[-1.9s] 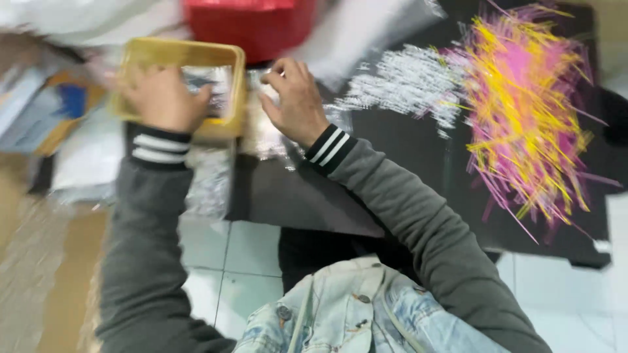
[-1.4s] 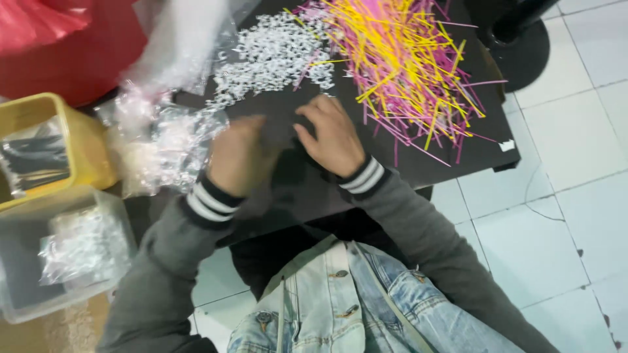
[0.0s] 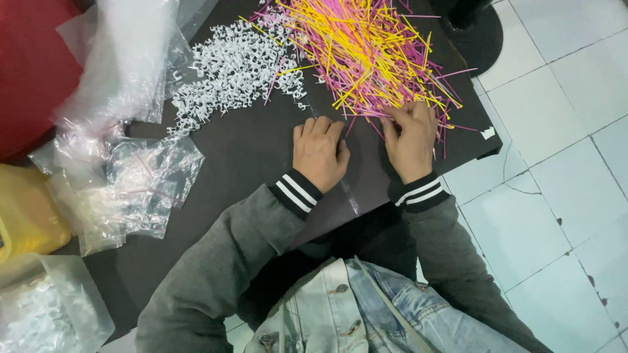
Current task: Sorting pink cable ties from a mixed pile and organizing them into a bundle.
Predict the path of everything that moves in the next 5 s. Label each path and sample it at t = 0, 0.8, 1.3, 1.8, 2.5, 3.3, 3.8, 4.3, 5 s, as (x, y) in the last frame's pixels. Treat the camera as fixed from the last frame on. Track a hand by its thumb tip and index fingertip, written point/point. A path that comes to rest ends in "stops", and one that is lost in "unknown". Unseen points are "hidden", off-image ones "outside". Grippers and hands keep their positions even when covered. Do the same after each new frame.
small bunch of pink cable ties: hidden hidden (346, 119) (345, 121) (336, 115) (338, 125) (341, 124) (333, 140) (323, 144)
left hand: (341, 144)/(341, 129) (343, 134)/(344, 111) (337, 125)/(337, 124) (337, 124)/(341, 132) (337, 124)/(337, 134) (335, 127)/(342, 140) (333, 125)/(338, 126) (317, 133)/(309, 135) (321, 124)/(313, 109)
right hand: (383, 120)/(385, 113) (398, 98)/(395, 96) (347, 117)/(339, 98) (361, 90)/(357, 78) (339, 116)/(334, 102) (339, 116)/(335, 105) (354, 105)/(350, 98) (336, 124)/(333, 119) (331, 132)/(324, 128)

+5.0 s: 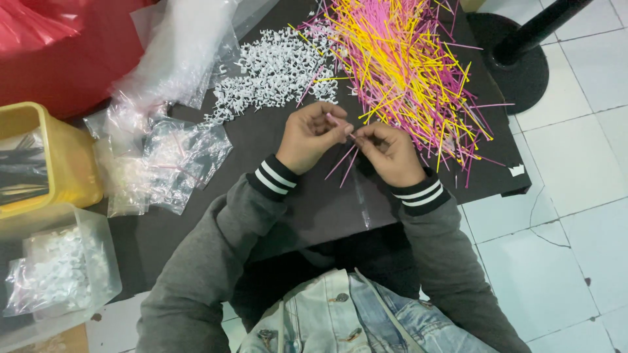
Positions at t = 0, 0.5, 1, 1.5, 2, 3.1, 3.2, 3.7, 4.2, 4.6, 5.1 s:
small bunch of pink cable ties: (349, 149) (345, 139) (308, 146) (292, 146) (294, 149) (301, 143) stops
dark pink cable tie: hidden hidden hidden (330, 140) (330, 140) hidden hidden (332, 135) (386, 133) stops
left hand: (351, 129)/(346, 115) (336, 117)/(343, 120) (312, 124)/(322, 130) (294, 132)/(293, 138) (296, 128)/(283, 133) (293, 131)/(289, 140) (294, 130)/(287, 135) (314, 141)/(308, 131) (325, 145)/(321, 137) (367, 143)/(364, 135) (364, 127)/(364, 124)
right hand: (359, 139)/(353, 134) (356, 121)/(352, 115) (306, 119)/(300, 116) (311, 95)/(302, 91) (305, 96)/(302, 97) (312, 150)/(308, 150) (314, 147)/(308, 144) (351, 131)/(352, 128) (431, 176)/(441, 166) (410, 124)/(419, 117) (372, 88)/(386, 83)

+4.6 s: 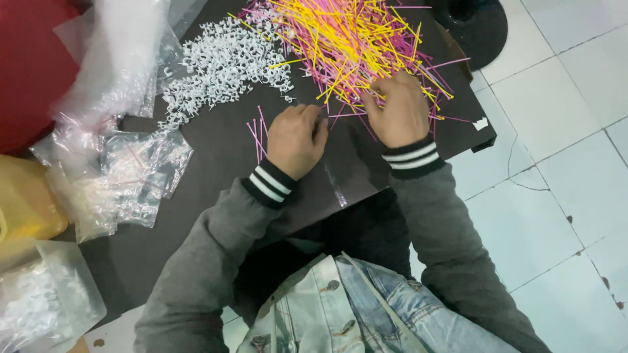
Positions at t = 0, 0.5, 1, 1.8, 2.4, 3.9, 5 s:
pair of pink cable ties: hidden hidden hidden (337, 44) (344, 28) (298, 107) (263, 135)
left hand: (325, 123)/(320, 116) (319, 108)/(318, 104) (315, 105)/(316, 104) (315, 97)/(318, 92) (340, 14)/(339, 13) (234, 119)/(236, 105) (245, 125)/(247, 119)
right hand: (366, 97)/(373, 88) (323, 67)/(337, 59) (333, 65)/(345, 60) (342, 51)/(345, 49) (346, 47)/(349, 41) (293, 98)/(295, 103) (331, 67)/(337, 60)

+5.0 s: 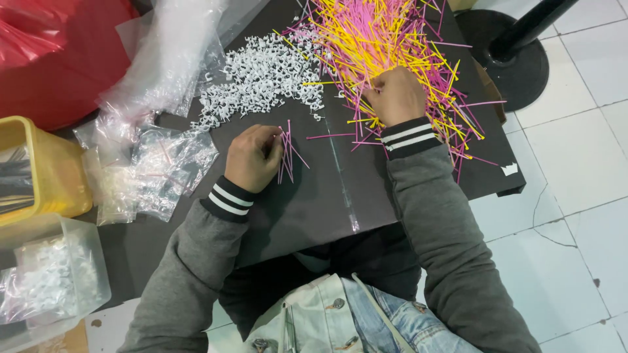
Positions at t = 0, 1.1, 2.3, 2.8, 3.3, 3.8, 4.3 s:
pink cable tie: hidden (370, 52) (361, 57) (363, 80) (371, 74) (334, 93) (286, 142)
left hand: (278, 140)/(281, 135) (370, 43)/(365, 38) (355, 54)/(357, 51) (365, 78)/(370, 69) (372, 88)/(376, 80) (313, 93)/(316, 83) (267, 108)/(270, 102)
right hand: (368, 94)/(375, 89) (378, 71)/(376, 72) (371, 75)/(369, 81) (352, 86)/(348, 89) (367, 71)/(359, 77) (336, 93)/(338, 102) (290, 158)/(302, 160)

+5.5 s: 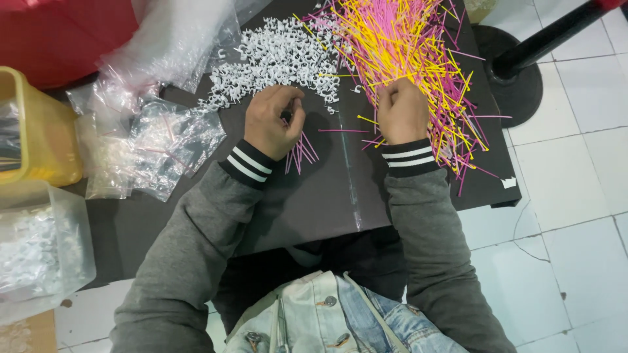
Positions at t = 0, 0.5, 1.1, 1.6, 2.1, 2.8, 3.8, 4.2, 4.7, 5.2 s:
few pink cable ties: hidden (362, 82) (354, 93) (372, 95) (355, 118) (338, 87) (340, 90) (342, 90) (335, 69) (311, 125)
left hand: (297, 100)/(302, 97) (357, 80)/(352, 69) (352, 71)/(353, 75) (369, 99)/(377, 89) (359, 106)/(361, 105) (333, 89)/(335, 88) (337, 85)/(338, 85) (336, 82)/(338, 82) (334, 76)/(337, 77) (300, 94)/(288, 93)
right hand: (384, 90)/(389, 93) (369, 94)/(367, 94) (361, 105)/(360, 106) (378, 78)/(375, 97) (364, 92)/(360, 98) (362, 78)/(372, 79) (381, 66)/(379, 73) (370, 69)/(368, 73) (342, 91)/(337, 94) (320, 146)/(324, 150)

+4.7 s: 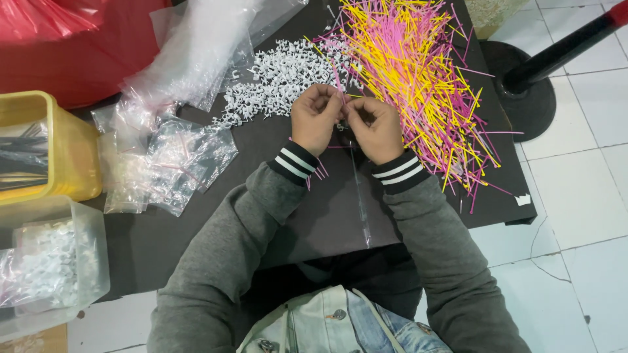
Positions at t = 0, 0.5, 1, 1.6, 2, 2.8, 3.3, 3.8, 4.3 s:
few pink cable ties: (339, 86) (316, 140) (323, 147) hidden hidden hidden hidden hidden hidden
yellow cable tie: hidden hidden hidden hidden hidden hidden (387, 93) (346, 107) (338, 114)
left hand: (339, 93)/(341, 94) (306, 111)/(294, 109) (298, 120)/(295, 118) (299, 124)/(297, 123) (297, 120)/(296, 119) (296, 119)/(297, 118) (299, 119)/(301, 113) (336, 109)/(340, 95) (340, 115)/(341, 113)
right hand: (346, 108)/(342, 110) (325, 161)/(329, 165) (356, 130)/(358, 137) (379, 109)/(389, 112) (385, 111)/(389, 113) (387, 96)/(392, 93) (387, 91)/(390, 93) (346, 119)/(347, 113) (340, 126)/(338, 119)

